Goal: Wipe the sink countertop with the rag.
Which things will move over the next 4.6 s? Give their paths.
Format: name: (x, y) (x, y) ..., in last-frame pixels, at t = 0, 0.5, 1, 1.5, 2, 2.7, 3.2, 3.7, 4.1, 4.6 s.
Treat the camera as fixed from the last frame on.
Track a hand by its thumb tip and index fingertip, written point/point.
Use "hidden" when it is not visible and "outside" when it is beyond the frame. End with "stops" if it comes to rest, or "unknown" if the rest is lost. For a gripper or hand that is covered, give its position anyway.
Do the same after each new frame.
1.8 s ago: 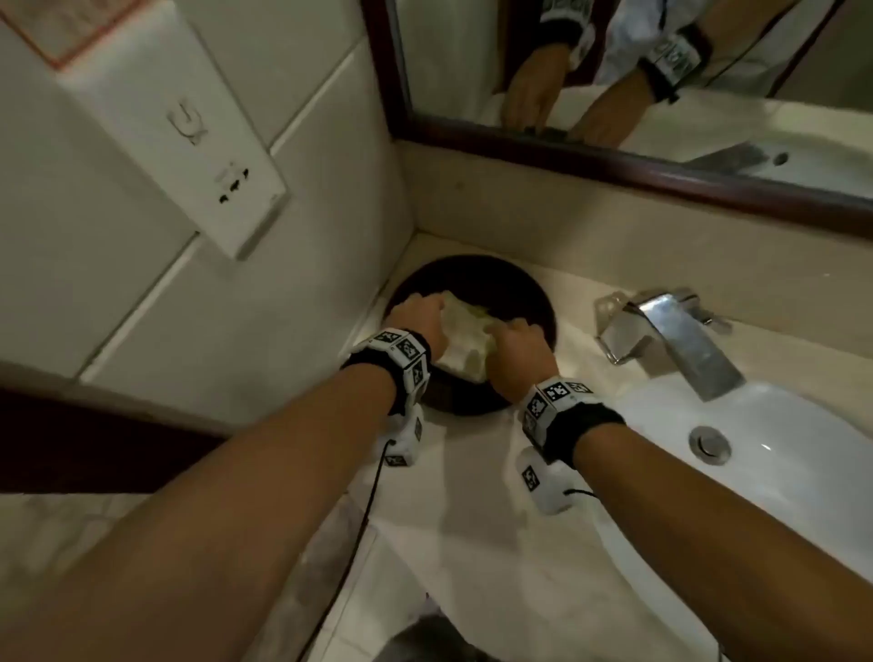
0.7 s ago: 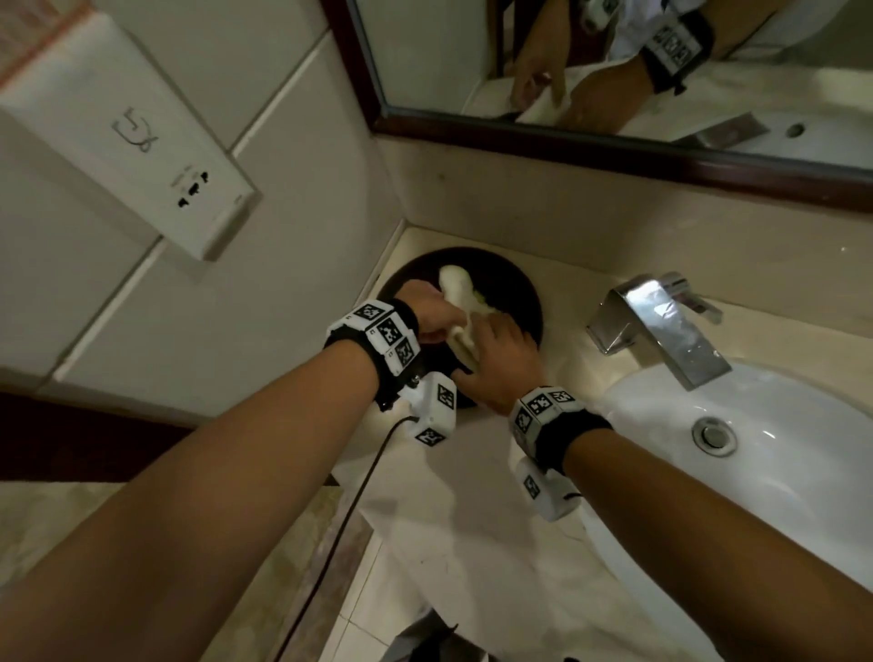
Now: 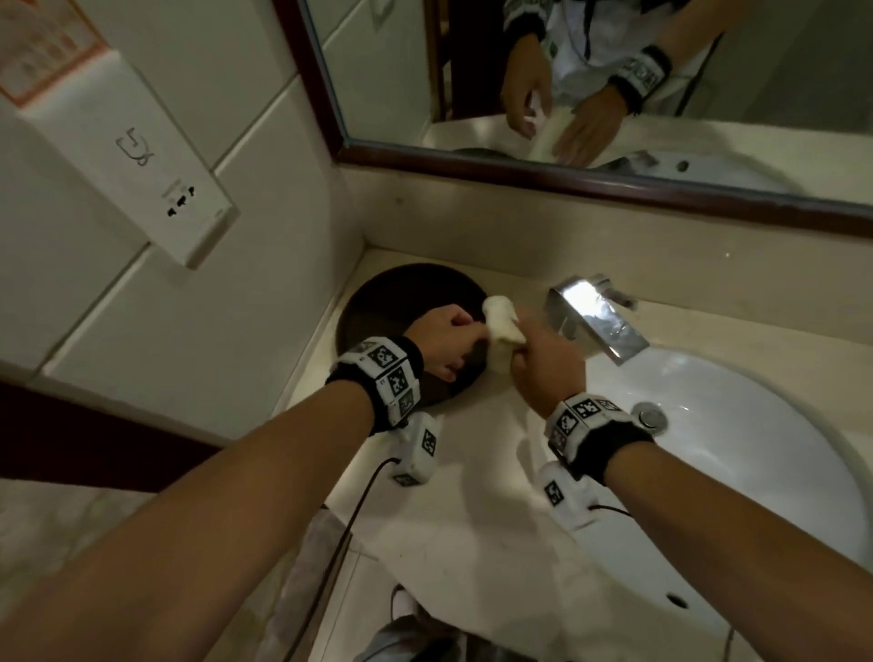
white rag with green edging: (503, 329) (525, 389) (527, 371) (528, 372) (487, 468) (488, 432) (455, 493) (471, 438) (431, 518) (385, 481)
left hand: (484, 327)/(479, 325) (439, 406)/(441, 376) (425, 401)/(432, 385) (427, 401)/(432, 387) (423, 398)/(432, 385) (397, 413)/(419, 386) (352, 456)/(351, 415) (354, 463)/(353, 414) (354, 459)/(354, 414) (287, 502)/(300, 483)
right hand: (515, 347)/(510, 312) (476, 428)/(491, 382) (499, 391)/(503, 358) (493, 392)/(499, 359) (448, 495)/(460, 454) (455, 447)/(472, 411) (413, 518)/(434, 473) (433, 452)/(453, 417) (393, 554)/(409, 507) (344, 514)/(359, 468)

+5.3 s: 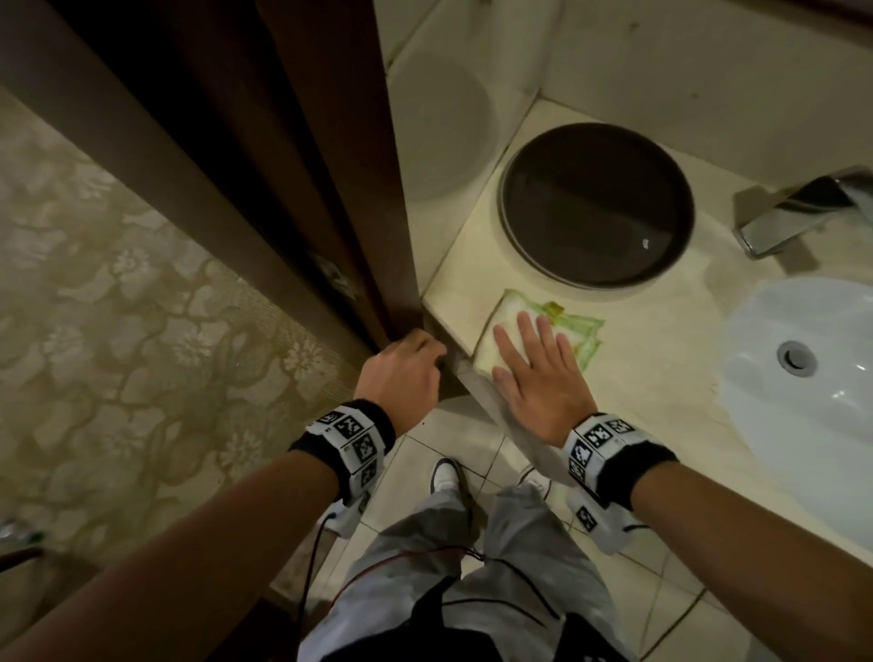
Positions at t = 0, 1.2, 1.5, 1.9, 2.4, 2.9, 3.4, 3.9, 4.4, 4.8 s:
white rag with green edging: (537, 338) (616, 348) (689, 355) (623, 374) (708, 408) (634, 423) (722, 454) (595, 422) (631, 461) (678, 505)
left hand: (432, 364)/(444, 352) (495, 363)/(505, 356) (522, 360)/(534, 351) (537, 368)/(544, 334) (561, 412)/(574, 351) (556, 400)/(571, 352) (547, 380)/(566, 354) (525, 366)/(561, 352) (529, 402)/(560, 353) (527, 406)/(561, 351)
right hand: (499, 367)/(500, 325) (571, 367)/(575, 327) (640, 367)/(652, 330) (566, 385)/(581, 347) (663, 417)/(672, 376) (573, 435)/(581, 390) (670, 450)/(684, 411) (528, 413)/(554, 381) (583, 471)/(593, 431) (616, 468)/(657, 460)

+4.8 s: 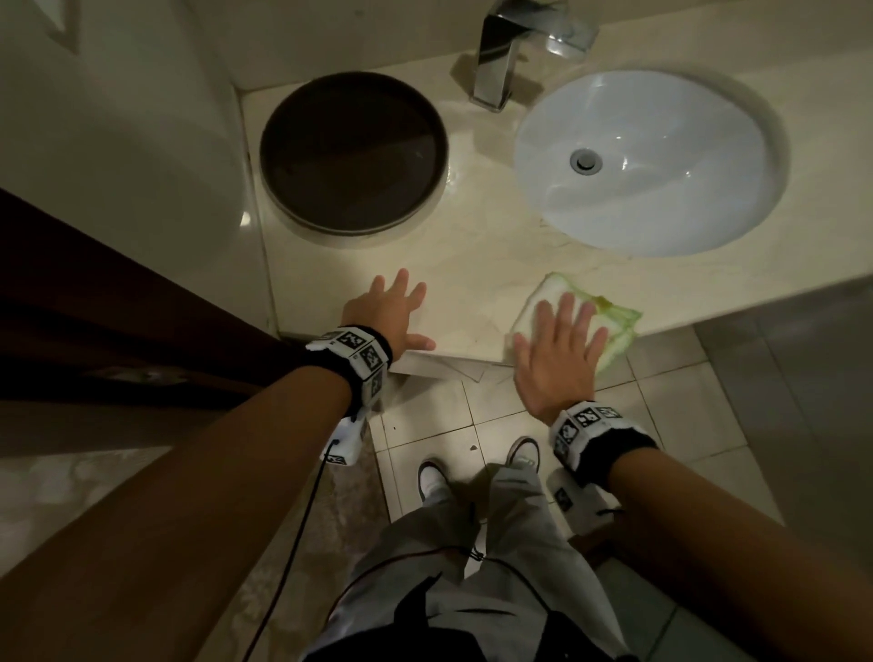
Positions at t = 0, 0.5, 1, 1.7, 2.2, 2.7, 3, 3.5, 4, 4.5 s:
white rag with green edging: (577, 321) (529, 319) (613, 305) (554, 290) (580, 286) (622, 296) (719, 279) (670, 288) (739, 269) (692, 284)
left hand: (429, 343)/(421, 282) (429, 343)/(421, 281) (431, 342)/(420, 280) (430, 345)/(420, 282) (432, 344)/(422, 281) (549, 303)/(543, 268) (586, 297)/(572, 255) (591, 325)/(570, 260) stops
right hand: (521, 332)/(544, 303) (488, 349)/(489, 304) (562, 318)/(569, 281) (513, 305)/(510, 267) (529, 304)/(530, 264) (586, 326)/(574, 285) (678, 294)/(673, 259) (620, 311)/(622, 268) (691, 286)/(691, 249) (644, 306)/(644, 267)

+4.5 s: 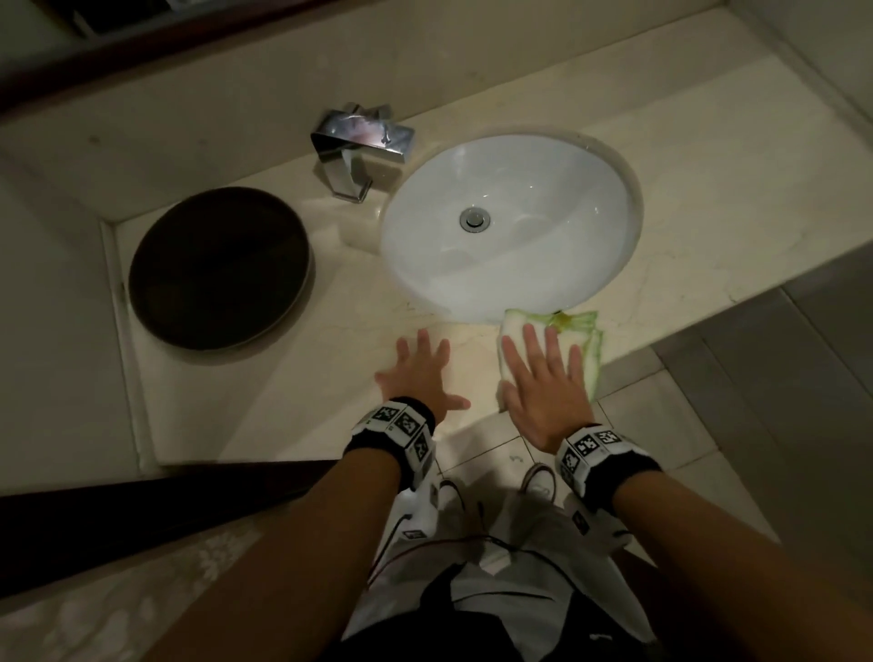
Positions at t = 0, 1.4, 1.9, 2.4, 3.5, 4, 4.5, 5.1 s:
white rag with green edging: (550, 352) (606, 318) (679, 293) (686, 288) (741, 264) (731, 264) (783, 238) (799, 236)
left hand: (466, 403)/(442, 339) (469, 406)/(440, 338) (569, 350)/(555, 319) (628, 326)/(623, 289) (638, 333)/(638, 285) (641, 301)/(635, 279) (708, 288)/(704, 244) (726, 290)/(709, 242)
right hand: (506, 381)/(508, 338) (580, 358)/(561, 323) (633, 326)/(622, 295) (656, 328)/(641, 291) (706, 293)/(697, 255) (693, 295)/(683, 258) (751, 272)/(744, 231) (761, 267)/(746, 236)

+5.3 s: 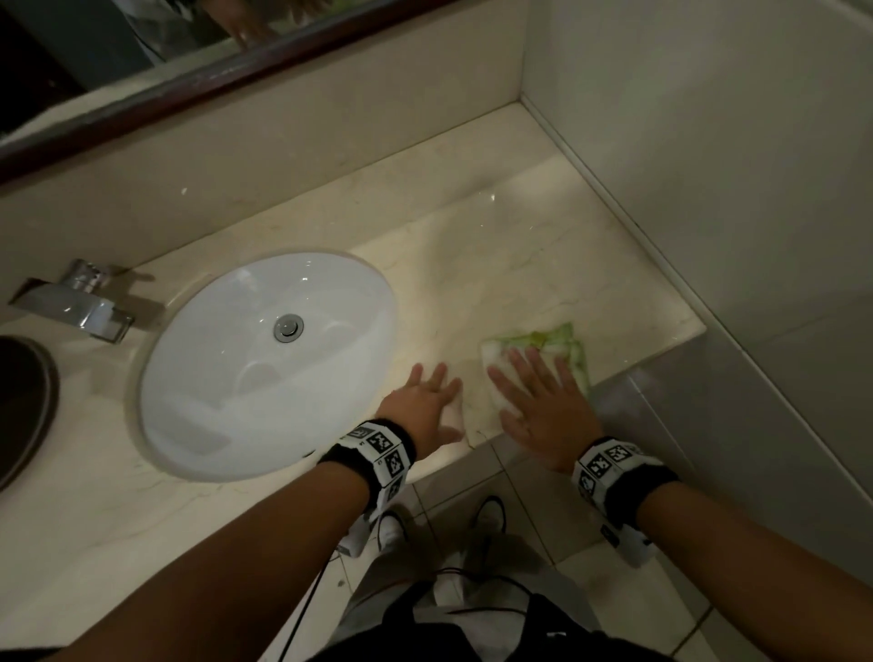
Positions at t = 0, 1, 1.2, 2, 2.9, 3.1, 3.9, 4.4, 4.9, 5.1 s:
white rag with green edging: (536, 369) (568, 348) (572, 342) (564, 332) (617, 316) (562, 337) (542, 344) (445, 374) (434, 350) (435, 347)
left hand: (461, 433)/(458, 375) (462, 433)/(459, 374) (461, 433)/(458, 375) (461, 431)/(457, 376) (463, 430)/(458, 374) (459, 426)/(457, 373) (374, 404)/(385, 372) (370, 408)/(375, 390) (390, 383)/(377, 394) (391, 386)/(377, 392)
right hand: (504, 414)/(494, 369) (533, 385)/(525, 347) (547, 381)/(532, 344) (523, 365)/(518, 328) (562, 334)/(574, 297) (504, 372)/(517, 329) (494, 363)/(522, 322) (424, 422)/(420, 384) (432, 401)/(407, 373) (435, 403)/(404, 372)

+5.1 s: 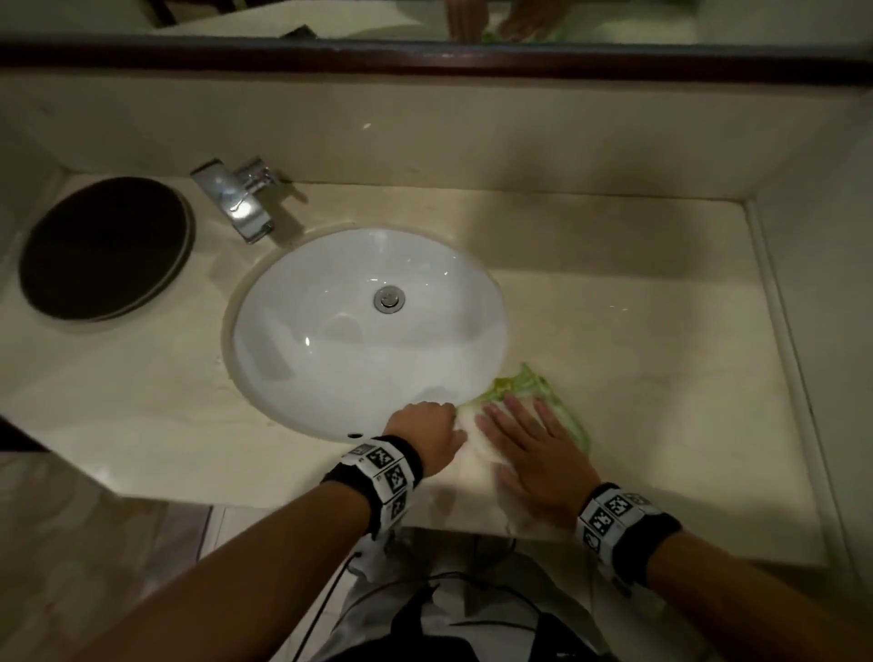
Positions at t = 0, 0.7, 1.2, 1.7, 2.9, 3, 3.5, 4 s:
white rag with green edging: (525, 414) (644, 402) (664, 412) (633, 404) (646, 388) (666, 387) (725, 382) (619, 363)
left hand: (464, 426)/(445, 420) (535, 436)/(510, 382) (537, 454)/(510, 382) (534, 454)/(509, 379) stops
right hand: (496, 468)/(482, 419) (603, 426)/(604, 383) (615, 421)/(625, 381) (589, 424)/(595, 375) (609, 401)/(606, 362) (631, 397)/(630, 357) (668, 380)/(691, 349) (584, 375)/(589, 335)

